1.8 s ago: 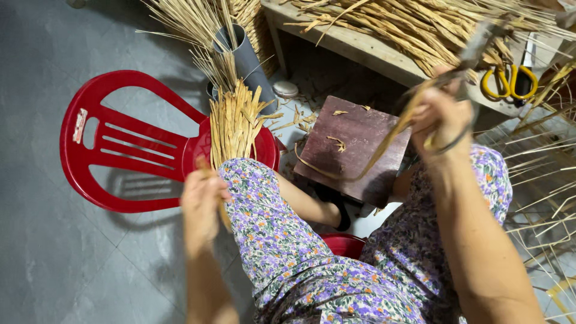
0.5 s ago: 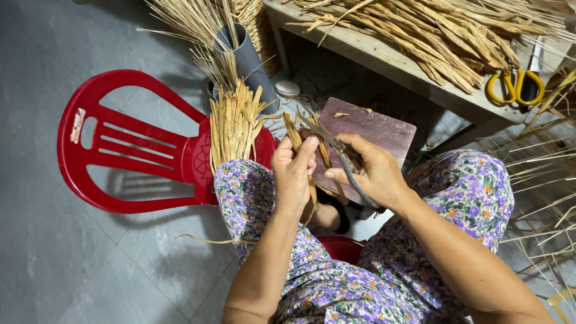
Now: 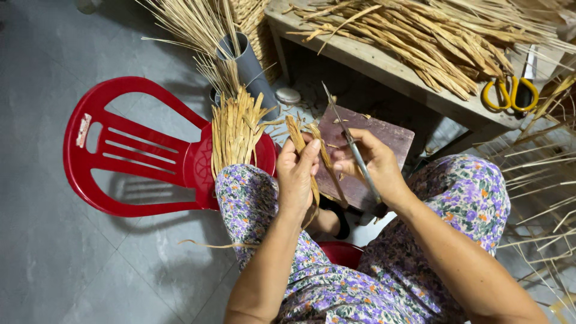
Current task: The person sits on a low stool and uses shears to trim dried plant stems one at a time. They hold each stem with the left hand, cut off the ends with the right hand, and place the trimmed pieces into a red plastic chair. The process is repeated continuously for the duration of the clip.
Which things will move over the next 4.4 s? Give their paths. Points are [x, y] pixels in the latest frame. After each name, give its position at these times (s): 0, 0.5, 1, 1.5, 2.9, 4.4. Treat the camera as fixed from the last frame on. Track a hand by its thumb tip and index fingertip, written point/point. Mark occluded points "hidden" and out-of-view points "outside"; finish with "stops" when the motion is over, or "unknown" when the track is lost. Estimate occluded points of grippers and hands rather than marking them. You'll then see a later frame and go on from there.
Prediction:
large metal shears: [351, 144] [354, 132] [440, 93] [426, 98] [363, 136] [320, 174]
dried plant stem: [327, 162] [346, 136] [368, 141] [332, 142] [292, 172] [262, 160]
dried plant stem: [314, 191] [291, 232] [350, 167] [309, 143] [284, 167] [264, 166]
left hand: [315, 143]/[313, 142] [337, 145]/[340, 133] [370, 179]/[390, 176] [239, 140]/[249, 133] [286, 182]/[301, 187] [218, 143]/[232, 134]
right hand: [335, 166]/[339, 139] [338, 153]/[342, 134] [401, 115]/[411, 93] [393, 122]/[399, 106] [353, 155]/[352, 143] [307, 198]/[308, 171]

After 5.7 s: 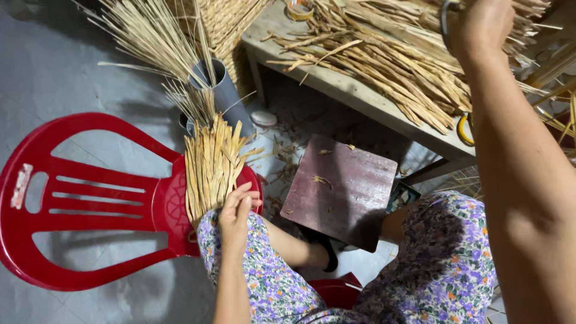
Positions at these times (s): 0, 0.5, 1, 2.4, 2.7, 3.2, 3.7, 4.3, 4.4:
large metal shears: [447, 18] [395, 151] [370, 165] [378, 188] [386, 188] [374, 192] [340, 216] stops
dried plant stem: hidden hidden [189, 185] [339, 242] [341, 229] [335, 219] [300, 243] [316, 236] [315, 235]
left hand: [248, 197]/[250, 185] [178, 184]/[178, 177] [192, 192]/[184, 190] [327, 247]/[324, 227] [340, 227]/[339, 214] [341, 222]/[335, 204] [296, 207]/[301, 197] [308, 204]/[310, 198] [307, 204]/[310, 198]
right hand: [452, 7]/outside [383, 168]/[383, 153] [359, 180]/[358, 170] [351, 221]/[358, 188] [357, 223]/[365, 187] [351, 219]/[358, 186] [329, 251]/[339, 203] [324, 249]/[337, 203] [324, 249]/[338, 203]

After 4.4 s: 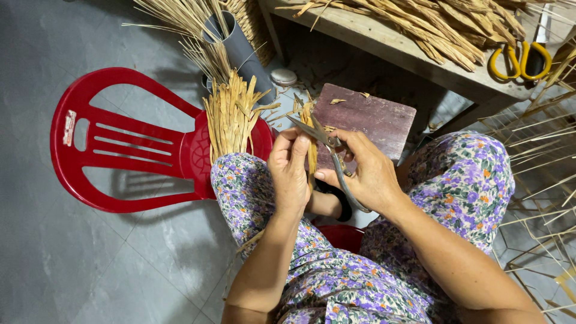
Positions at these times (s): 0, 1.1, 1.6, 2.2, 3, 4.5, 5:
large metal shears: [330, 144] [334, 145] [350, 138] [485, 98] [337, 145] [340, 69] outside
dried plant stem: [311, 167] [314, 161] [279, 218] [354, 146] [280, 208] [295, 91] hidden
left hand: [303, 136]/[306, 132] [310, 136]/[314, 135] [327, 147]/[324, 139] [251, 163]/[260, 152] [281, 179]/[284, 172] [235, 176]/[220, 157] [239, 170]/[230, 155]
right hand: [316, 176]/[331, 134] [322, 170]/[328, 144] [326, 159]/[331, 135] [447, 99]/[455, 84] [337, 176]/[338, 138] [354, 82]/[355, 69] outside

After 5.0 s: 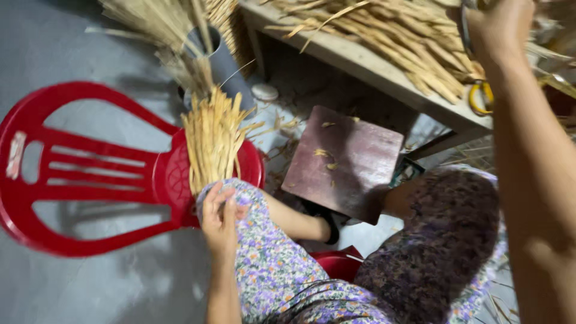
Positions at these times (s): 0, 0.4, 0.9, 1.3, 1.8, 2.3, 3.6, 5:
large metal shears: [466, 22] [390, 133] [368, 157] [370, 131] [378, 145] [358, 169] [350, 173] [349, 170]
dried plant stem: hidden [192, 162] [191, 156] [262, 176] [341, 222] [343, 231] [334, 229] [276, 196]
left hand: [229, 198]/[218, 182] [189, 160]/[185, 157] [188, 158]/[185, 157] [258, 223]/[252, 220] [325, 242]/[322, 230] [323, 170]/[325, 167] [326, 166]/[325, 159] [283, 204]/[290, 203]
right hand: [446, 22]/outside [394, 155]/[386, 128] [362, 173]/[357, 155] [354, 159]/[354, 134] [357, 178]/[356, 148] [343, 194]/[344, 162] [338, 197]/[338, 164] [345, 197]/[343, 159]

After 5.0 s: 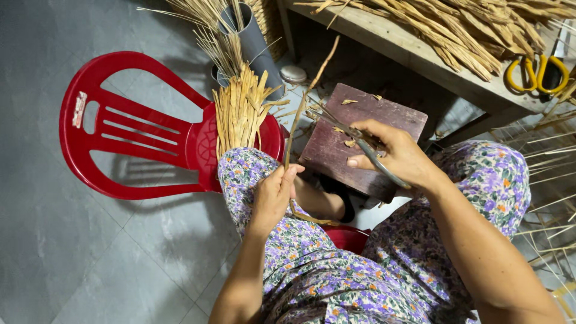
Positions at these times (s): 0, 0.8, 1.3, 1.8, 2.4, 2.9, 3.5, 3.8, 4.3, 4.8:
large metal shears: [357, 139] [315, 179] [349, 114] outside [394, 110] [385, 113] [375, 104] [389, 109] [409, 115] [384, 129]
dried plant stem: [288, 162] [234, 159] [283, 89] hidden hidden hidden hidden hidden hidden hidden
dried plant stem: hidden hidden hidden hidden [222, 129] [224, 127] [259, 136] [327, 176] [343, 172] [340, 177]
left hand: [293, 168]/[301, 170] [228, 155]/[252, 148] [240, 147]/[232, 127] [229, 146]/[223, 135] [227, 132]/[219, 131] [228, 133]/[223, 134] [251, 158]/[259, 157] [315, 199]/[317, 195] [334, 185]/[331, 178] [341, 142]/[342, 129]
right hand: [351, 164]/[353, 129] [316, 208]/[305, 181] [358, 124]/[352, 107] outside [392, 128]/[391, 107] [387, 129]/[383, 110] [361, 128]/[364, 103] [358, 139]/[364, 109] [370, 145]/[380, 112] [353, 151]/[371, 116]

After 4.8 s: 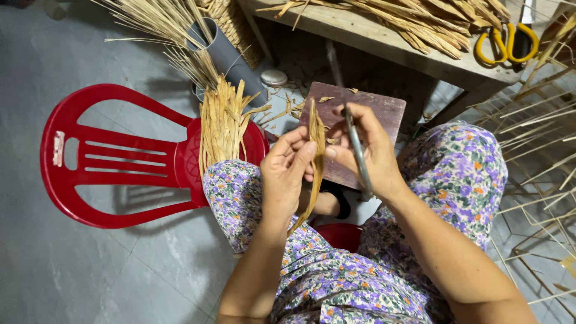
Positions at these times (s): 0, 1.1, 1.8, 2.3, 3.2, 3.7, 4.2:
large metal shears: [351, 126] [323, 145] [333, 147] [341, 132] [458, 70] [358, 136] [325, 165]
dried plant stem: [316, 180] [307, 177] [291, 178] [287, 182] [320, 159] [250, 180] [263, 199]
left hand: [311, 144]/[312, 131] [292, 130]/[290, 121] [290, 141]/[293, 131] [291, 146]/[294, 136] [203, 176]/[214, 157] [256, 189]/[272, 178] [276, 213]/[282, 201]
right hand: [324, 152]/[337, 114] [312, 170]/[323, 141] [325, 172]/[322, 144] [327, 164]/[328, 138] [419, 89]/[442, 70] [347, 154]/[347, 118] [326, 188]/[315, 161]

